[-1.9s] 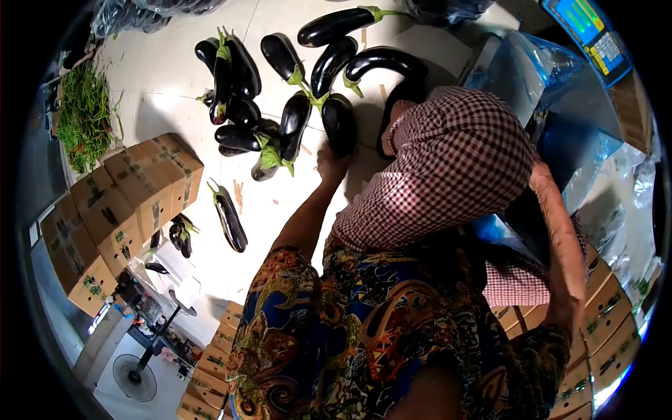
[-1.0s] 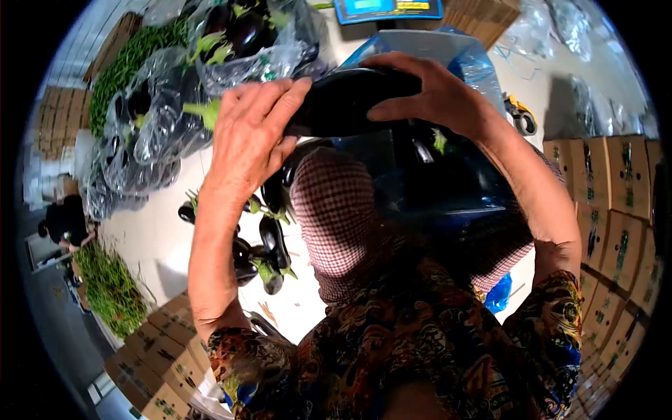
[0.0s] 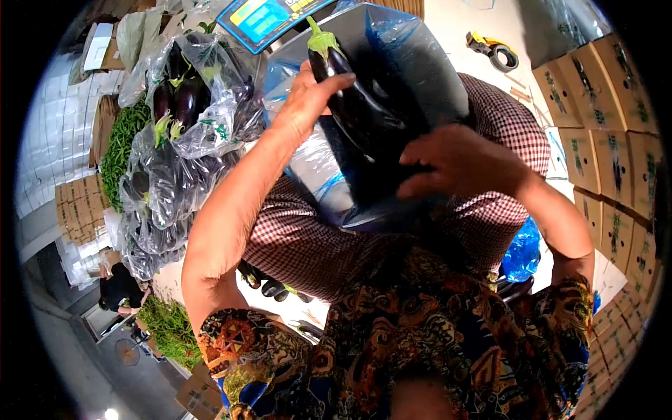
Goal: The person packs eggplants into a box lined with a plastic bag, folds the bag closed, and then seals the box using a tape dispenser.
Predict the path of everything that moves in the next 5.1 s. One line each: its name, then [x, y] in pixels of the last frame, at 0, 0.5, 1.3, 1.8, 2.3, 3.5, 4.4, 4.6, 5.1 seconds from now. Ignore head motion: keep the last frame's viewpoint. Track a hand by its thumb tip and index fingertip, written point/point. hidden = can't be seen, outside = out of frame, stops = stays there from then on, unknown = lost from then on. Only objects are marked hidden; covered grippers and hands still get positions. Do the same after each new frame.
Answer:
long dark purple eggplant: [359, 107] [377, 118] [387, 115] [394, 113] [396, 117] hidden hidden hidden hidden
plump dark purple eggplant: hidden hidden hidden hidden hidden [246, 229] [146, 229] [120, 195] [153, 129]
left hand: [350, 80]/[336, 67] [382, 97]/[365, 86] [386, 111]/[375, 100] [413, 126]/[394, 114] [409, 137]/[387, 112] [268, 231]/[269, 233] [181, 254]/[200, 214] [192, 215]/[179, 180] [221, 181]/[190, 139]
right hand: [409, 199]/[409, 165] [415, 215]/[416, 199] [417, 210]/[416, 203] [416, 207]/[413, 198] [417, 212]/[410, 202] [372, 171]/[363, 161] [280, 175]/[272, 160] [167, 197]/[161, 155] [194, 106]/[191, 104]

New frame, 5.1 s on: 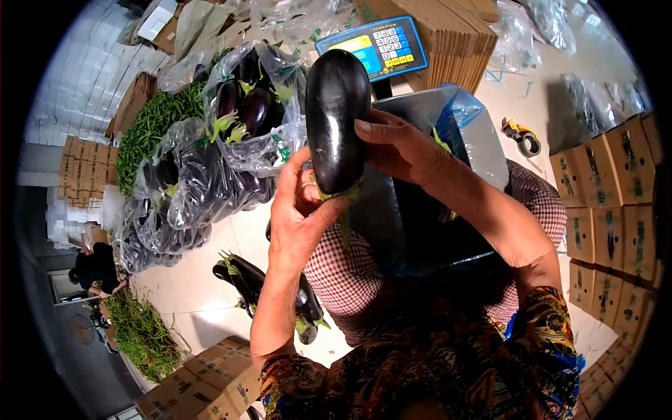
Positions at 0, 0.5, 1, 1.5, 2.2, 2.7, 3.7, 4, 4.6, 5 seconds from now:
plump dark purple eggplant: [338, 121] [368, 129] [438, 150] [419, 169] hidden hidden hidden hidden hidden hidden
large glossy purple eggplant: [240, 281] [240, 281] [240, 281] [240, 281] [240, 281] [240, 281] [247, 287] [233, 291] [205, 230] [228, 260]
left hand: [347, 199]/[314, 148] [373, 205]/[343, 138] [320, 195]/[320, 181] [321, 244]/[325, 236] [320, 254]/[325, 248] [271, 306]/[261, 301] [242, 294]/[250, 287] [220, 302]/[236, 282] [201, 283]/[215, 266] [246, 294]/[214, 254]
right hand: [358, 121]/[330, 116] [406, 144]/[358, 112] [427, 134]/[435, 125] [406, 161]/[431, 138] [406, 163]/[409, 140] [410, 173]/[413, 152] [417, 206]/[423, 197] [348, 203]/[344, 196] [208, 256]/[198, 226] [213, 237]/[212, 228]

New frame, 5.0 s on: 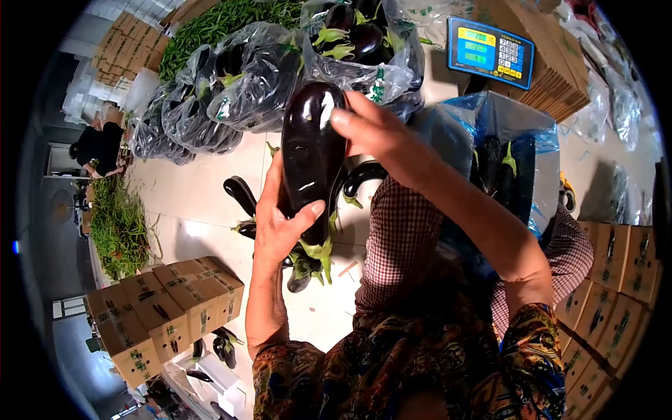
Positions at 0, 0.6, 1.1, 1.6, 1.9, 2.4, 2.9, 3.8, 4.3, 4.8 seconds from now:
large glossy purple eggplant: [312, 157] [346, 173] [315, 210] [302, 231] [302, 237] [302, 260] [248, 364] hidden hidden hidden
thick dark purple eggplant: [266, 257] [266, 257] [266, 257] [266, 257] [266, 257] [266, 257] [266, 257] [271, 255] [257, 232] [266, 225]
left hand: [326, 203]/[290, 146] [359, 214]/[319, 159] [306, 200]/[310, 184] [290, 216]/[300, 202] [294, 226]/[292, 207] [297, 261]/[304, 244] [248, 370]/[252, 367] [287, 249]/[277, 262] [262, 251]/[273, 233] [260, 242]/[275, 218]
right hand: [331, 117]/[319, 112] [388, 119]/[370, 116] [323, 173]/[317, 155] [308, 214]/[309, 185] [302, 225]/[301, 198] [302, 243]/[303, 215] [320, 290]/[309, 276] [340, 323]/[327, 308] [360, 314]/[343, 292] [372, 321]/[354, 298]

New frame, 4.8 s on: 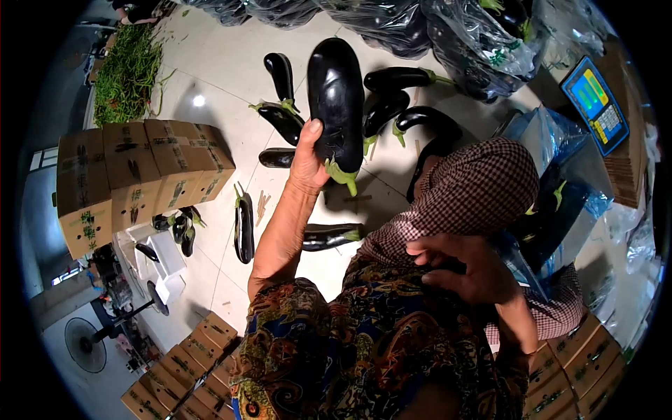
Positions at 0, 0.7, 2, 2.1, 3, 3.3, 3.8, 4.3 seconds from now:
thick dark purple eggplant: [336, 105] [168, 238] hidden hidden hidden hidden hidden hidden
glossy pear-shaped eggplant: [328, 237] [328, 237] [302, 185] [305, 187] [215, 237] hidden hidden hidden
dark eggplant with green stem: [342, 150] [342, 150] [342, 150] [342, 150] [342, 150] [342, 150] [340, 157] [335, 162]
left hand: [316, 121]/[341, 104] [165, 252]/[171, 251] [269, 155]/[314, 153] [269, 157]/[318, 150] [204, 234]/[209, 225] [253, 184]/[251, 177] [340, 172]/[327, 168] [283, 159]/[286, 159]
right hand: [426, 281]/[416, 244] [381, 280]/[365, 257] [396, 267]/[383, 245] [392, 267]/[380, 240] [351, 266]/[345, 244] [345, 260]/[338, 236] [348, 248]/[346, 226] [349, 247]/[343, 225]

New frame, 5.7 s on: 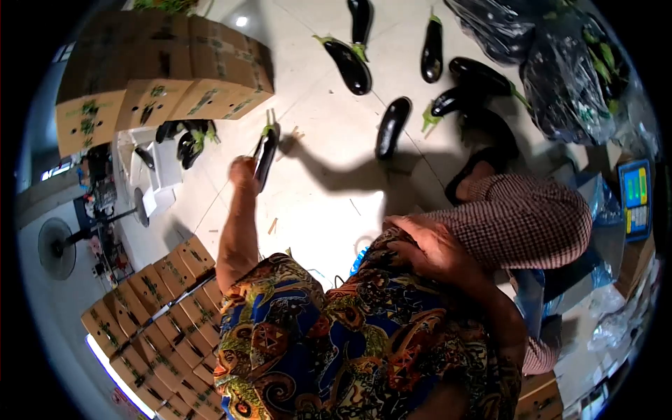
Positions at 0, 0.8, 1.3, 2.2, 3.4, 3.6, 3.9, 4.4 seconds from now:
dark eggplant with green stem: [393, 128] [395, 122] [412, 121] hidden hidden hidden hidden hidden
fat dark purple eggplant: [348, 66] [348, 66] [348, 66] [348, 66] [469, 71] [580, 96] [620, 306] [579, 271]
left hand: [241, 154]/[245, 155] [388, 128]/[399, 135] [403, 123]/[413, 133] [338, 119]/[326, 116] [462, 52]/[498, 72] [619, 114]/[624, 123] [638, 303]/[635, 287] [600, 175]/[596, 171]
right hand: [396, 245]/[394, 219] [480, 277]/[480, 235] [538, 286]/[553, 248] [593, 260]/[592, 244] [577, 272]/[578, 255] [598, 279]/[604, 260] unknown

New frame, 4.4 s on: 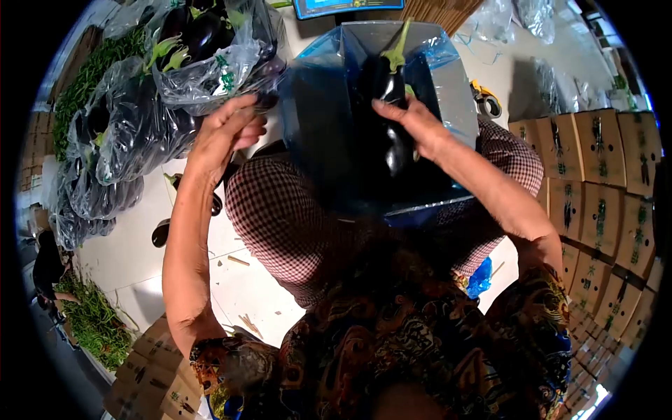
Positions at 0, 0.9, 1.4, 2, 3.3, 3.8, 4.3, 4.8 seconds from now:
fat dark purple eggplant: [393, 118] [383, 120] [384, 120] [376, 122] [360, 108] [360, 108] hidden hidden
left hand: [248, 108]/[256, 100] [390, 71]/[376, 63] [385, 79]/[381, 74] [301, 68]/[299, 67] [288, 110]/[298, 111] [220, 232]/[217, 232] [247, 176]/[238, 165] [269, 195]/[257, 187]
right hand: [373, 105]/[385, 98] [364, 121]/[375, 115] [362, 125]/[377, 130] [375, 118]/[390, 124] [478, 79]/[476, 82] [433, 65]/[431, 55] [382, 115]/[373, 110] [377, 104]/[383, 90]

